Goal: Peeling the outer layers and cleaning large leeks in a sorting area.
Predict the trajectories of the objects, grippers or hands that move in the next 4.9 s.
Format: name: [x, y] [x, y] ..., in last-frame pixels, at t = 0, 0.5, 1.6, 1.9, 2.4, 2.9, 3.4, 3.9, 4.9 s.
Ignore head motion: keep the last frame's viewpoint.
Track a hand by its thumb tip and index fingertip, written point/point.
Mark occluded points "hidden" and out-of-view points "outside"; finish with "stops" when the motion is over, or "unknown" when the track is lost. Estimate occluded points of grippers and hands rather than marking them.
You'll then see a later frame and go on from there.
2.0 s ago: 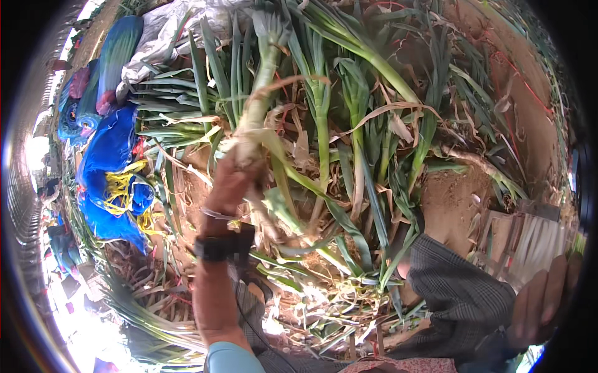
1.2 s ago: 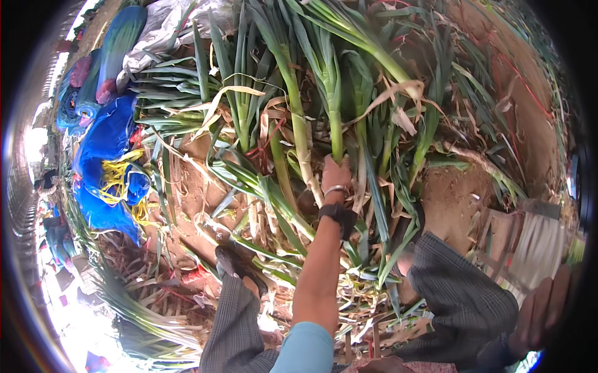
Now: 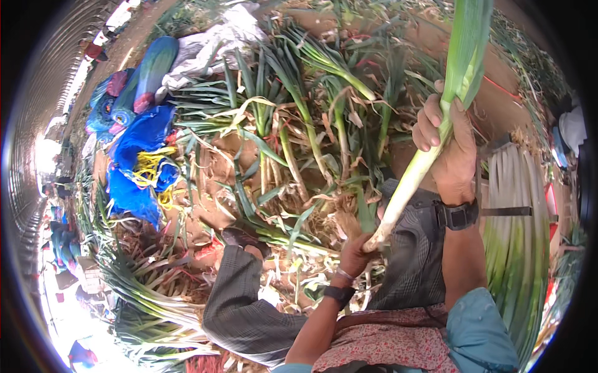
large leek with long white stalk: [435, 142] [477, 139] [335, 152] [340, 151] [357, 134] [378, 129] [401, 131] [411, 134] [429, 147]
long leek leaf with withered tip: hidden hidden [278, 79] [220, 166] hidden hidden hidden hidden hidden
left hand: [379, 246]/[374, 230] [312, 263]/[312, 245] [339, 188]/[332, 175] [321, 203]/[320, 199] [350, 190]/[341, 168] [367, 189]/[359, 176] [339, 283]/[338, 276] [354, 206]/[350, 194] [210, 251]/[217, 256]
right hand: [460, 100]/[436, 82] [494, 107]/[494, 107] [328, 161]/[330, 134] [331, 152]/[330, 131] [346, 139]/[338, 133] [367, 130]/[360, 124] [400, 89]/[398, 87] [413, 104]/[401, 98] [481, 101]/[456, 97]

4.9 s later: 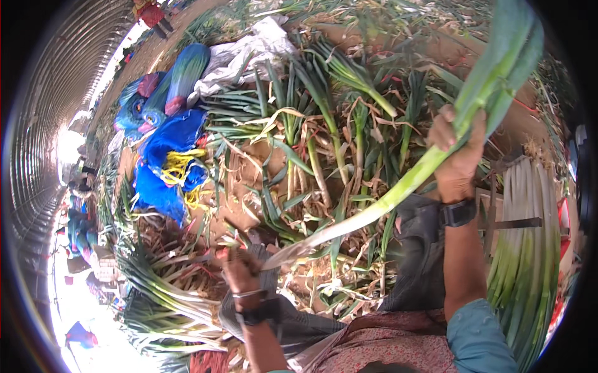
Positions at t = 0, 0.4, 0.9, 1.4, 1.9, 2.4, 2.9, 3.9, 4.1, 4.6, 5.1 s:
large leek with long white stalk: [437, 157] [447, 161] [418, 159] [417, 157] [431, 160] [466, 165] [459, 153] [431, 165] [431, 164] [406, 159] [410, 165]
left hand: [234, 247]/[240, 251] [179, 265]/[185, 262] [384, 213]/[379, 200] [381, 216]/[379, 202] [362, 212]/[364, 207] [205, 278]/[210, 278] [176, 285]/[174, 276] [218, 258]/[207, 243] [299, 263]/[293, 241] [381, 213]/[365, 186] [359, 276]/[352, 264]
right hand: [482, 112]/[461, 110] [495, 123]/[474, 114] [454, 114]/[421, 115] [439, 128]/[406, 120] [465, 132]/[431, 105] [507, 128]/[491, 103] [504, 124]/[485, 108] [480, 122]/[466, 114] [468, 121]/[457, 112] [437, 120]/[411, 120] [437, 118]/[408, 126]

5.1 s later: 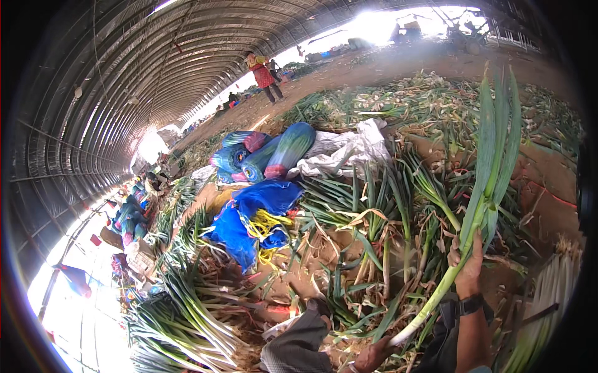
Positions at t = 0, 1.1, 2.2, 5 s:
large leek with long white stalk: [458, 263] [488, 247] [501, 241] hidden
left hand: [397, 347]/[395, 339] [434, 343]/[430, 333] [409, 343]/[409, 335] [396, 251]/[399, 253]
right hand: [480, 228]/[461, 234] [479, 249]/[475, 238] [494, 237]/[493, 225] [397, 263]/[405, 256]

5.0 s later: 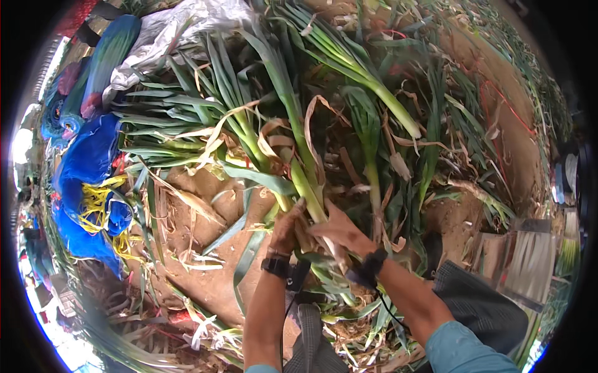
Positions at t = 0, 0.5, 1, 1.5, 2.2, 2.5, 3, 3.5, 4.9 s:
leafy leek top with cut stalk: [364, 75] [364, 75] [364, 75] [364, 75] [364, 75] [364, 75] [362, 79] [421, 88] [466, 131]
bunch of unpeeled leeks: [285, 177] [258, 214] [178, 261] [221, 251] [225, 238] [242, 246] [237, 246] stops
leek with folded leaves: [371, 168] [371, 168] [371, 168] [371, 168] [371, 168] [371, 168] [371, 168] [371, 168] [374, 203]
slender leek with dark leaves: hidden hidden [263, 143] [271, 116] [233, 188] [251, 208] [273, 213] stops
left hand: [302, 203]/[304, 196] [273, 259]/[272, 234] [197, 284]/[200, 263] [225, 272]/[230, 258] [229, 259]/[235, 249] [251, 286]/[257, 275] [246, 282]/[249, 272] [220, 278]/[211, 274] [311, 287]/[303, 267]
right hand: [310, 230]/[318, 198] [305, 316]/[313, 270] [257, 315]/[239, 279] [271, 130]/[273, 114] [247, 233]/[246, 200] [282, 268]/[288, 237] [412, 139]/[418, 124] [474, 141]/[481, 138] [362, 249]/[372, 239]

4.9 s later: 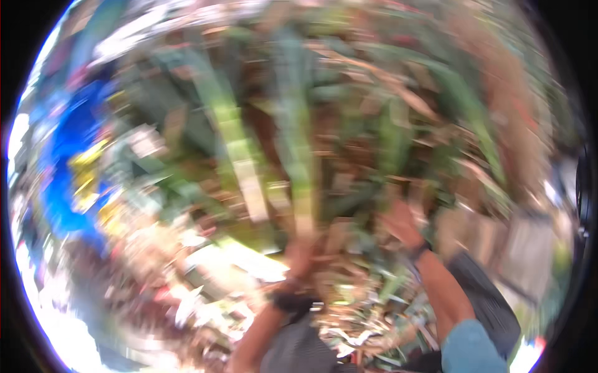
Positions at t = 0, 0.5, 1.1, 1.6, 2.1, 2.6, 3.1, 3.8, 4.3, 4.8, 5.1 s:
bunch of unpeeled leeks: [229, 210] [229, 210] [229, 210] [229, 210] [229, 210] [229, 210] [229, 210] [237, 192] [254, 161] [282, 110] [277, 111]
leek with folded leaves: [394, 168] [379, 195] [349, 220] [228, 229] [263, 193] hidden hidden hidden hidden hidden hidden
leek with dark leaves and dry sheath: [452, 131] [452, 131] [452, 131] [452, 131] [452, 131] [448, 179] [215, 182] [215, 169] hidden hidden hidden
left hand: [319, 251]/[313, 228] [371, 259]/[373, 246] [329, 221]/[312, 195] [166, 202]/[187, 173] [231, 185]/[195, 169] [278, 220]/[274, 215] [210, 161]/[213, 149] [224, 231]/[227, 225] [282, 196]/[227, 179] [238, 110]/[236, 102] [256, 131]/[251, 125]
right hand: [377, 216]/[388, 207] [389, 242]/[395, 219] [357, 270]/[364, 225] [308, 298]/[301, 237] [380, 243]/[389, 221] [442, 198]/[445, 195] [328, 272]/[316, 240] [285, 175]/[289, 163] [308, 172]/[301, 158] [361, 118]/[343, 111] [340, 80]/[323, 80]

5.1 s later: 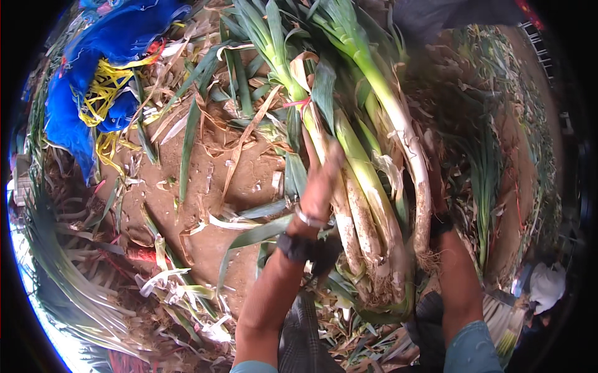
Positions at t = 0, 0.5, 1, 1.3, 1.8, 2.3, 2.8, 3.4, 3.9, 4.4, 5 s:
bunch of unpeeled leeks: [350, 135] [393, 115] [355, 136] [312, 141] [314, 149] stops
left hand: [337, 147]/[317, 134] [428, 168]/[365, 121] [346, 179]/[348, 186] [282, 202]/[283, 190] [279, 203]/[276, 188] [293, 205]/[289, 187] [294, 204]/[286, 189] [301, 211]/[276, 191] [286, 211]/[280, 194] [308, 238]/[294, 213] [322, 272]/[318, 246]
right hand: [416, 140]/[398, 130] [461, 134]/[443, 108] [410, 145]/[385, 129] [343, 185]/[359, 155] [464, 248]/[464, 230] [501, 217]/[503, 210] [447, 233]/[446, 223] [397, 256]/[395, 246] [378, 232]/[386, 217] [416, 226]/[423, 210] [403, 263]/[404, 255]

